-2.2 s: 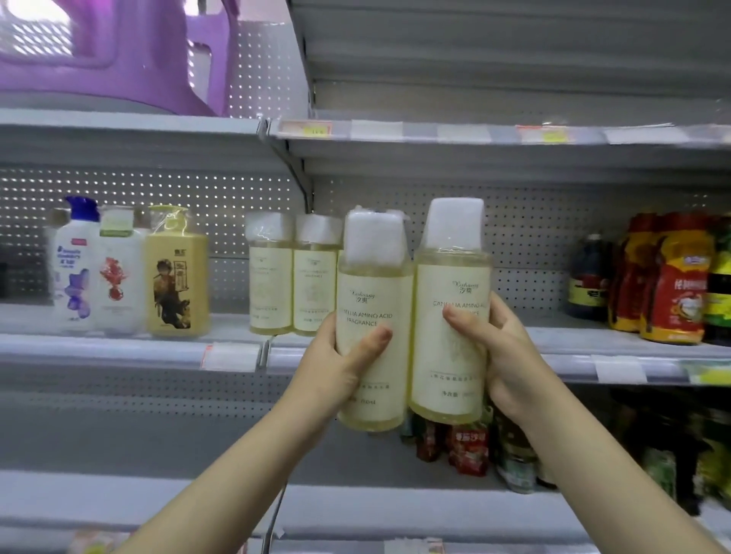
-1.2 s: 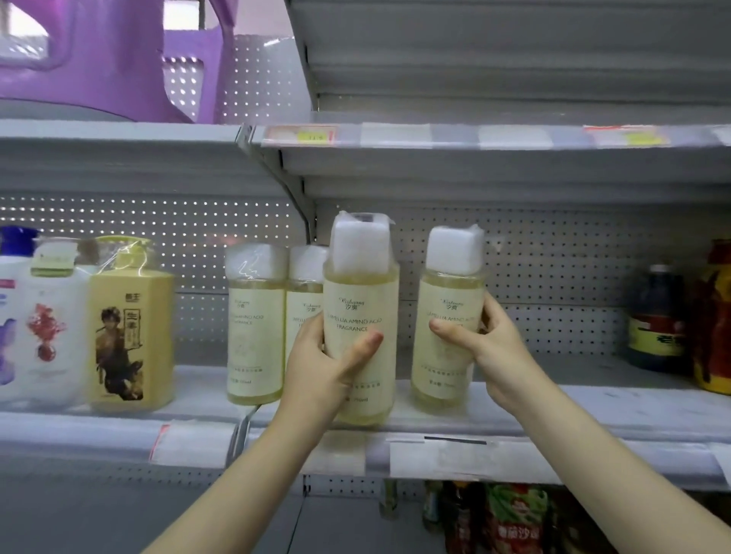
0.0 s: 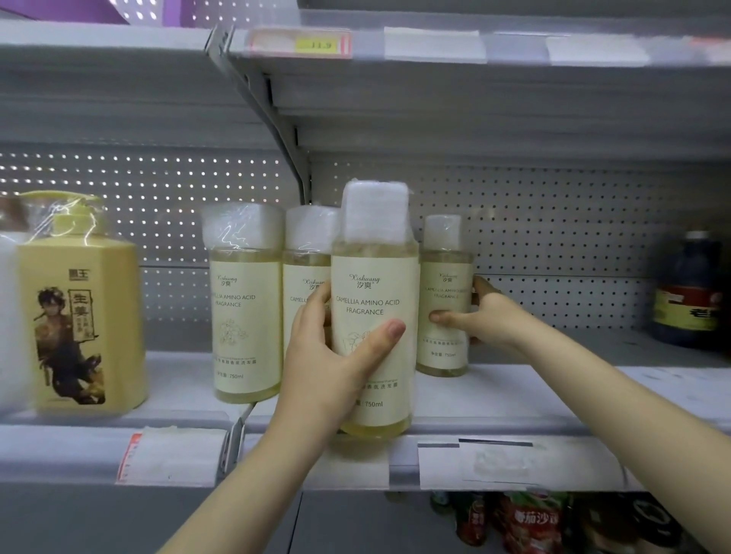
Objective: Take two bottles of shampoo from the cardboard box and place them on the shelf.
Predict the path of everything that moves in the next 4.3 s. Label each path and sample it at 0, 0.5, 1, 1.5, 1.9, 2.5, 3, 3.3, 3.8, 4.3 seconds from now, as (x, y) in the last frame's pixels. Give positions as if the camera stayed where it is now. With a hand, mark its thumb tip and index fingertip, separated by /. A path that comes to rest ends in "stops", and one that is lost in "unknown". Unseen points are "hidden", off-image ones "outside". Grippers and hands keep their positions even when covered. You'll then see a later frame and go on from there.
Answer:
pale yellow shampoo bottle with white cap: (444, 297) (434, 287) (430, 282) (425, 280) (424, 277) (429, 278) (429, 278) (429, 278) (429, 278) hidden
pale yellow shampoo bottle with white cap: (375, 310) (374, 312) (375, 313) (375, 313) (375, 312) (373, 309) (431, 290) (482, 291) (486, 303) (464, 308)
left hand: (401, 327)/(356, 279) (404, 328)/(357, 279) (405, 330)/(360, 282) (403, 331)/(364, 284) (402, 331)/(364, 285) (405, 331)/(368, 292) (464, 301)/(425, 274) (524, 302)/(466, 257) (440, 267)/(401, 182) (424, 291)/(408, 189)
right hand: (428, 314)/(445, 285) (417, 300)/(425, 282) (406, 298)/(414, 291) (402, 298)/(412, 296) (405, 297)/(413, 296) (421, 286)/(439, 271) (486, 227)/(447, 246) (539, 252)/(481, 244) (513, 262)/(493, 255) (480, 272)/(460, 267)

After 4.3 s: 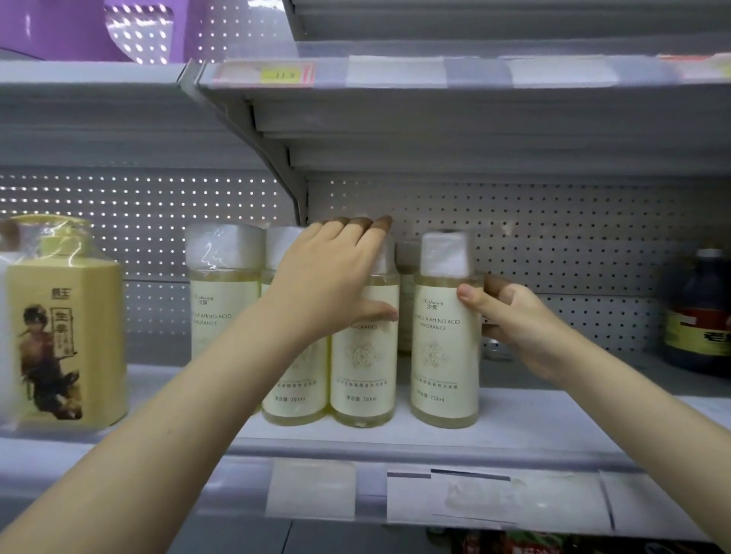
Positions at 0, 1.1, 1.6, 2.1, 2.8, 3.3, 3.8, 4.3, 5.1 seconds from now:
pale yellow shampoo bottle with white cap: (447, 329) (429, 313) (422, 305) (420, 304) (423, 317) (423, 317) (423, 317) hidden hidden
left hand: (400, 312)/(385, 209) (402, 309)/(381, 218) (400, 309)/(380, 221) (402, 311)/(382, 222) (397, 306)/(348, 217) outside/(257, 500) unknown
right hand: (457, 293)/(443, 287) (416, 332)/(429, 300) (409, 322)/(420, 294) (408, 320)/(422, 288) (460, 281)/(453, 269) outside/(451, 525) outside unknown

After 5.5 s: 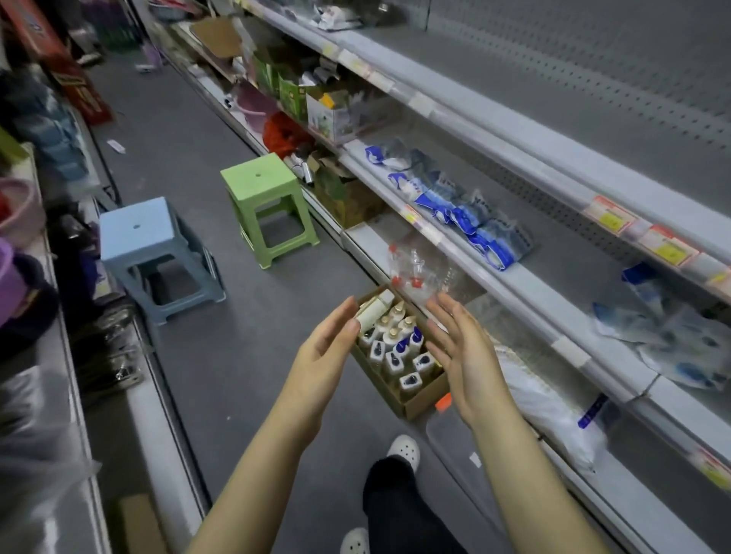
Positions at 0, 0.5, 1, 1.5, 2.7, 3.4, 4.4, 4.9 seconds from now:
pale yellow shampoo bottle with white cap: (373, 310) (373, 310) (373, 310) (373, 310) (375, 307) (372, 317) (384, 323) (388, 311)
pale yellow shampoo bottle with white cap: hidden (350, 313) (350, 313) (350, 313) (350, 313) (350, 313) (354, 321) (356, 296)
left hand: (359, 321)/(357, 293) (357, 256)/(356, 247) (348, 234)/(349, 239) (350, 280)/(347, 283) (366, 323)/(359, 314) (363, 327)/(365, 332) (345, 317)/(354, 309) (354, 298)/(352, 293)
right hand: (451, 304)/(434, 289) (420, 256)/(411, 251) (400, 244)/(398, 247) (389, 285)/(385, 284) (388, 308)/(384, 309) (376, 309)/(374, 319) (385, 315)/(382, 320) (387, 303)/(383, 310)

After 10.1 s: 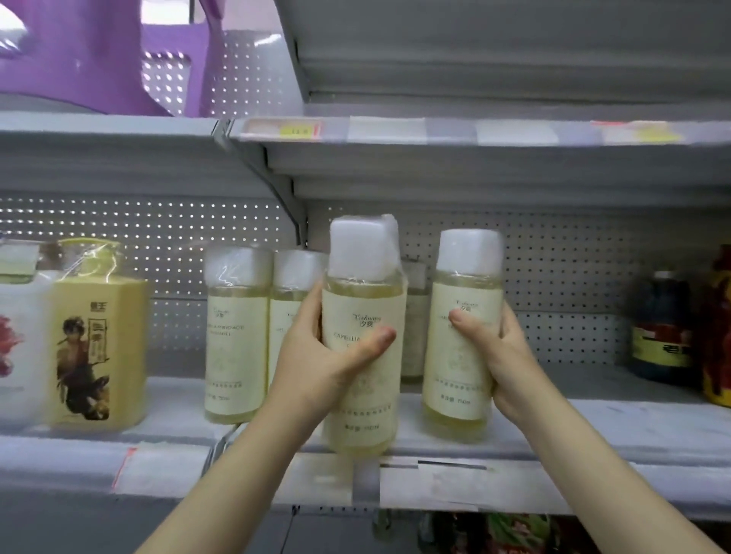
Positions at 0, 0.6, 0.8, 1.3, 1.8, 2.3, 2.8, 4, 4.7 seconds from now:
pale yellow shampoo bottle with white cap: (463, 328) (430, 344) (429, 344) (428, 341) (422, 334) (420, 331) (420, 330) (396, 323) (396, 323)
pale yellow shampoo bottle with white cap: (362, 336) (359, 340) (356, 341) (354, 342) (357, 341) (358, 340) (356, 344) (434, 345) (429, 342)
left hand: (394, 338)/(364, 285) (392, 335)/(363, 293) (392, 334)/(362, 290) (393, 334)/(362, 289) (392, 336)/(361, 288) (392, 337)/(362, 294) (390, 337)/(364, 298) (377, 392)/(372, 286) (360, 376)/(361, 259)
right hand: (446, 317)/(457, 295) (412, 381)/(427, 329) (412, 379)/(432, 327) (412, 375)/(427, 330) (404, 365)/(421, 328) (402, 360)/(415, 331) (402, 355)/(429, 314) (432, 383)/(432, 334) (411, 392)/(464, 278)

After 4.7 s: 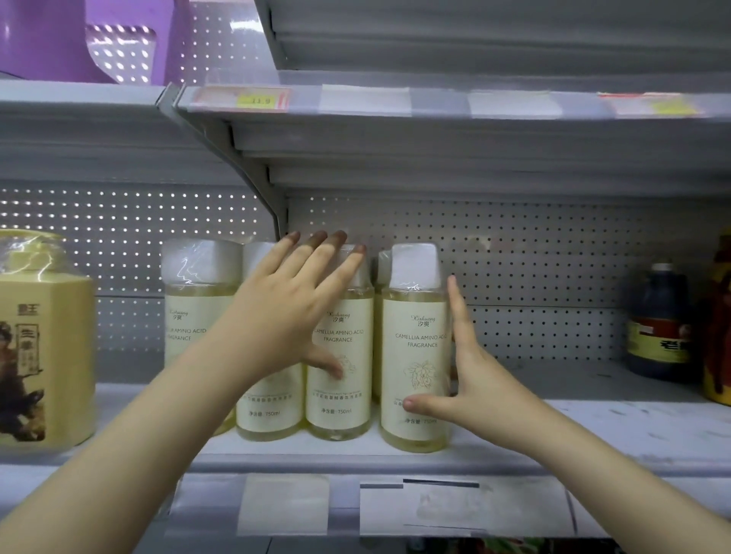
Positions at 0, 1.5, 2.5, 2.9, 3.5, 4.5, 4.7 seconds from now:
left hand: (339, 383)/(340, 251) (344, 378)/(346, 248) (343, 375)/(346, 252) (345, 360)/(333, 249) (94, 382)/(142, 274) unknown
right hand: (396, 401)/(454, 273) (386, 372)/(409, 248) (384, 342)/(418, 232) (389, 334)/(436, 248) (262, 325)/(281, 274) unknown

